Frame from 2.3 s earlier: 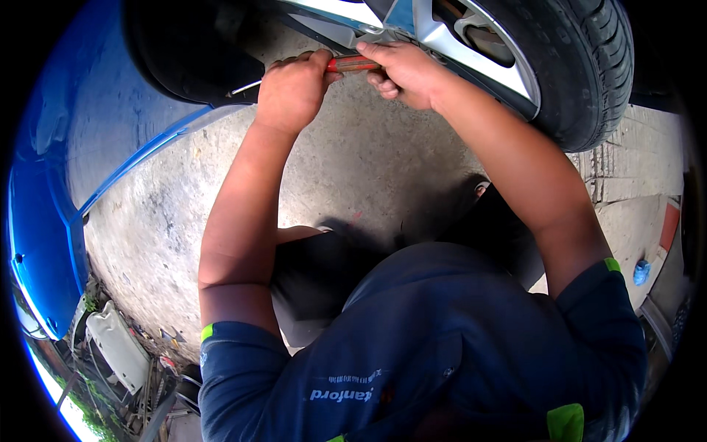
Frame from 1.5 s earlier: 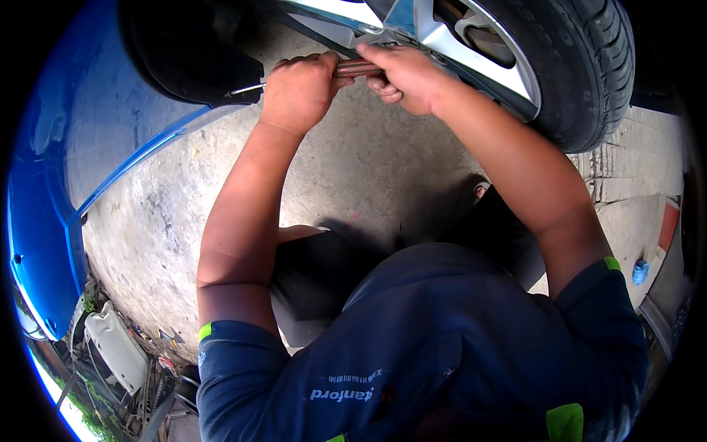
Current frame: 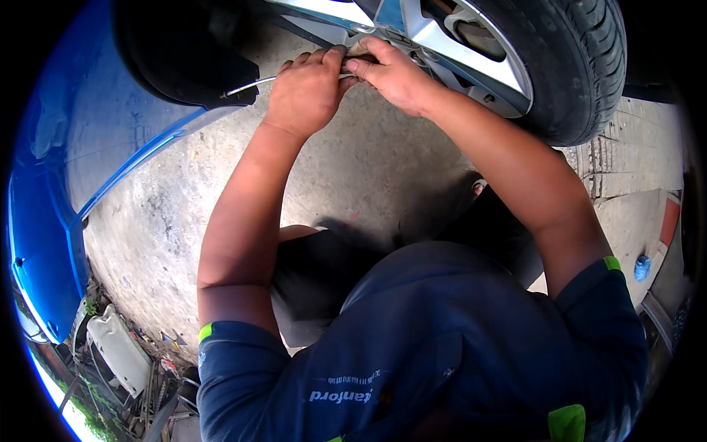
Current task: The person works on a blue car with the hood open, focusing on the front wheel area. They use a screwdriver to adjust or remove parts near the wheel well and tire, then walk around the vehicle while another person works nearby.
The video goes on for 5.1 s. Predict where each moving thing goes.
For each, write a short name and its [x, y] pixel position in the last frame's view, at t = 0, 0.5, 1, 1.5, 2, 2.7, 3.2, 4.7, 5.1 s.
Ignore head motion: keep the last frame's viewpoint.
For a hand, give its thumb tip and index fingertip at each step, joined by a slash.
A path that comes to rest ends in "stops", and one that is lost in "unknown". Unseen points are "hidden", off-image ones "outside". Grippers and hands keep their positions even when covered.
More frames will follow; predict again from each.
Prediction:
red-handled screwdriver: [309, 72] [310, 71] [311, 71] [307, 71] [308, 73] [303, 73] [309, 74] [361, 87] [355, 86]
left hand: [352, 75]/[341, 57] [351, 72]/[338, 56] [346, 75]/[334, 63] [344, 74]/[334, 61] [345, 76]/[336, 63] [335, 79]/[327, 57] [233, 92]/[247, 89] [286, 111]/[287, 109] [290, 110]/[288, 109]
right hand: [347, 58]/[350, 61] [349, 63]/[357, 61] [349, 60]/[357, 64] [345, 58]/[351, 59] [348, 67]/[353, 65] [342, 63]/[346, 60] [336, 76]/[338, 61] [391, 95]/[387, 86] [387, 95]/[386, 90]

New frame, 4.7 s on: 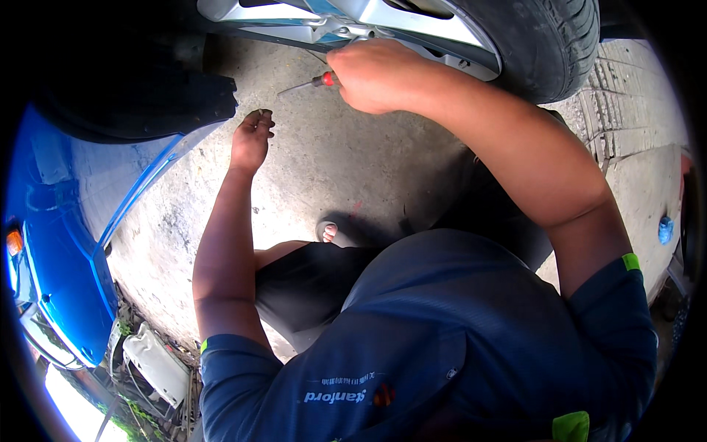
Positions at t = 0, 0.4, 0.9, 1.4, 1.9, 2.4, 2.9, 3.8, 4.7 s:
red-handled screwdriver: [318, 81] [313, 82] [312, 81] [318, 74] [319, 72] [318, 72] [346, 118] [355, 200] [355, 200]
left hand: [267, 116]/[270, 114] [270, 114]/[270, 114] [267, 116]/[268, 117] [273, 126]/[279, 116] [270, 121]/[279, 110] [249, 119]/[247, 118] [236, 120]/[224, 122] [246, 86]/[236, 84] [266, 89]/[251, 84]
right hand: [355, 81]/[351, 72] [352, 82]/[353, 76] [350, 83]/[351, 79] [354, 79]/[354, 75] [352, 76]/[352, 72] [348, 78]/[349, 73] [371, 120]/[369, 117] [235, 91]/[244, 80] [229, 85]/[241, 91]

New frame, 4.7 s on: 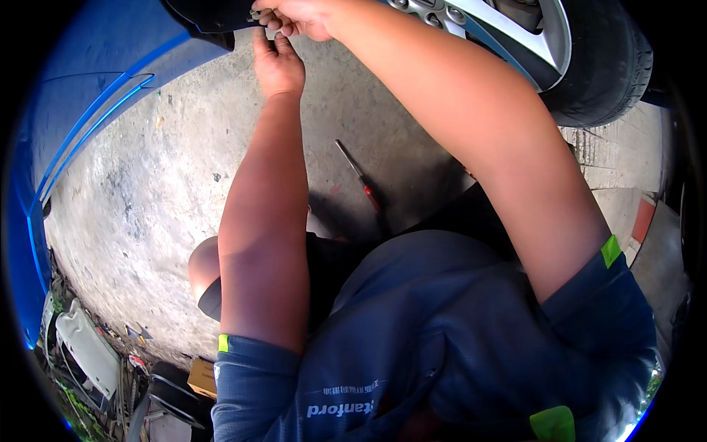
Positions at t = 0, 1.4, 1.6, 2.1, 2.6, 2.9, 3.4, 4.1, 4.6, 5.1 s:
left hand: [282, 34]/[264, 25] [302, 29]/[293, 38] [310, 24]/[281, 18] [316, 25]/[279, 15] [321, 21]/[285, 13] [319, 18]/[278, 11] [317, 27]/[282, 19] [328, 22]/[289, 12] [342, 4]/outside [353, 1]/outside
right hand: [254, 10]/[265, 21] [230, 38]/[249, 39] [226, 37]/[238, 39] [225, 40]/[228, 43] [229, 48]/[227, 41] [244, 40]/[244, 34] [225, 37]/[226, 39] [227, 36]/[227, 39] [256, 17]/[259, 17] [283, 5]/outside

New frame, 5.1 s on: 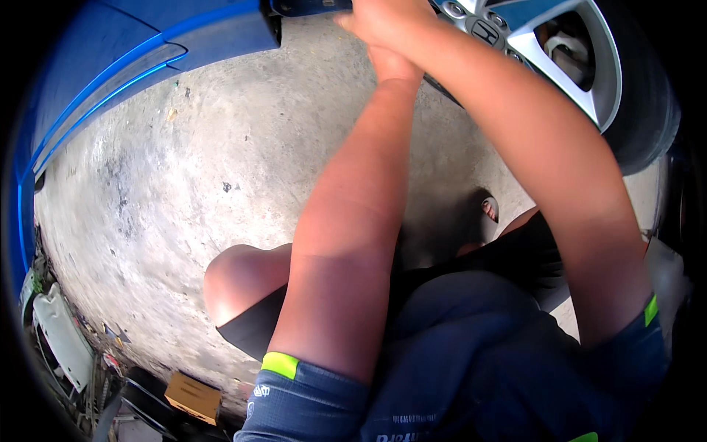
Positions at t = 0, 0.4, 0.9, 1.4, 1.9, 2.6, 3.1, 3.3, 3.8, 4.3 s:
left hand: [411, 24]/[391, 15] [392, 21]/[388, 17] [284, 21]/[288, 20] [288, 17]/[285, 17] [291, 21]/[287, 16] [311, 24]/[312, 12] [301, 29]/[304, 26] [300, 51]/[302, 48] [353, 171]/[346, 178] [314, 185]/[310, 188]
right hand: [351, 10]/outside [360, 10]/[369, 0] [356, 4]/outside [356, 5]/outside outside [330, 40]/[338, 18] [379, 78]/[381, 66] [411, 142]/[411, 133] [401, 146]/[395, 137] [413, 144]/[407, 142]

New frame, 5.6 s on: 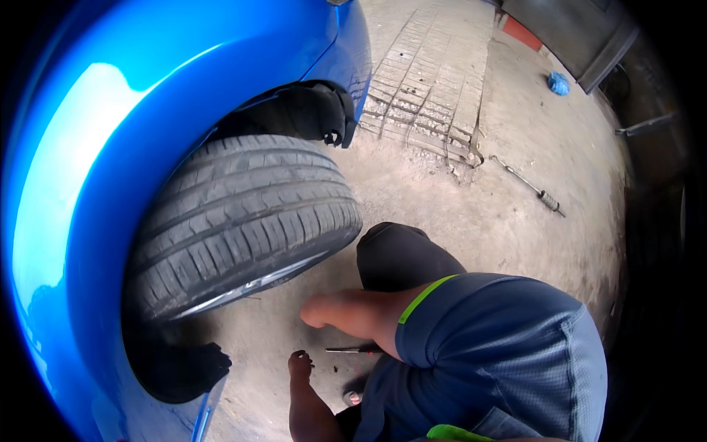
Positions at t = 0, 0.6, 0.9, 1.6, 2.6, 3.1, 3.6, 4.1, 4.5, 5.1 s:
left hand: [306, 355]/[305, 352] [366, 356]/[362, 354] [342, 342]/[341, 342] [392, 398]/[388, 399] [489, 125]/[475, 140] [431, 41]/[426, 52] outside outside outside outside
right hand: [321, 321]/[318, 321] [320, 317]/[316, 317] [322, 324]/[320, 325] [459, 281]/[455, 282] [621, 139]/[616, 143] [599, 74]/[596, 80] outside/[517, 5] outside outside outside

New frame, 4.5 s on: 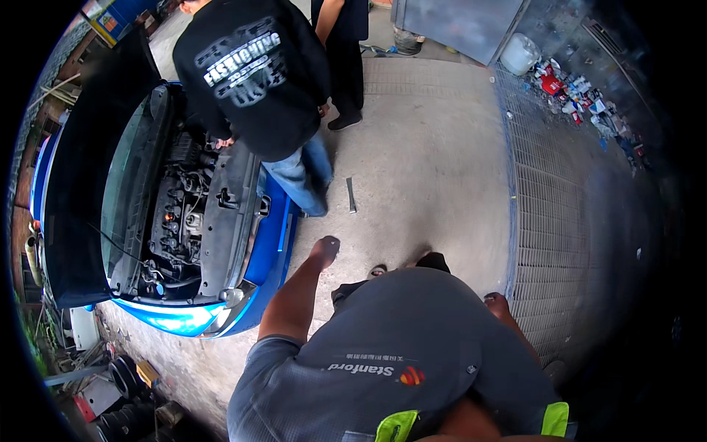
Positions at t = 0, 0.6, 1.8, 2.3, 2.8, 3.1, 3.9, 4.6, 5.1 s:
left hand: [334, 247]/[336, 248] [365, 210]/[364, 215] [382, 67]/[380, 75] [319, 61]/[317, 65] [299, 61]/[302, 63] [305, 61]/[306, 63] [313, 58]/[313, 60] [320, 69]/[320, 73] [320, 67]/[319, 69]
right hand: [483, 299]/[485, 298] [515, 185]/[514, 185] [462, 33]/[462, 36] [420, 3]/[420, 9] outside outside outside outside outside

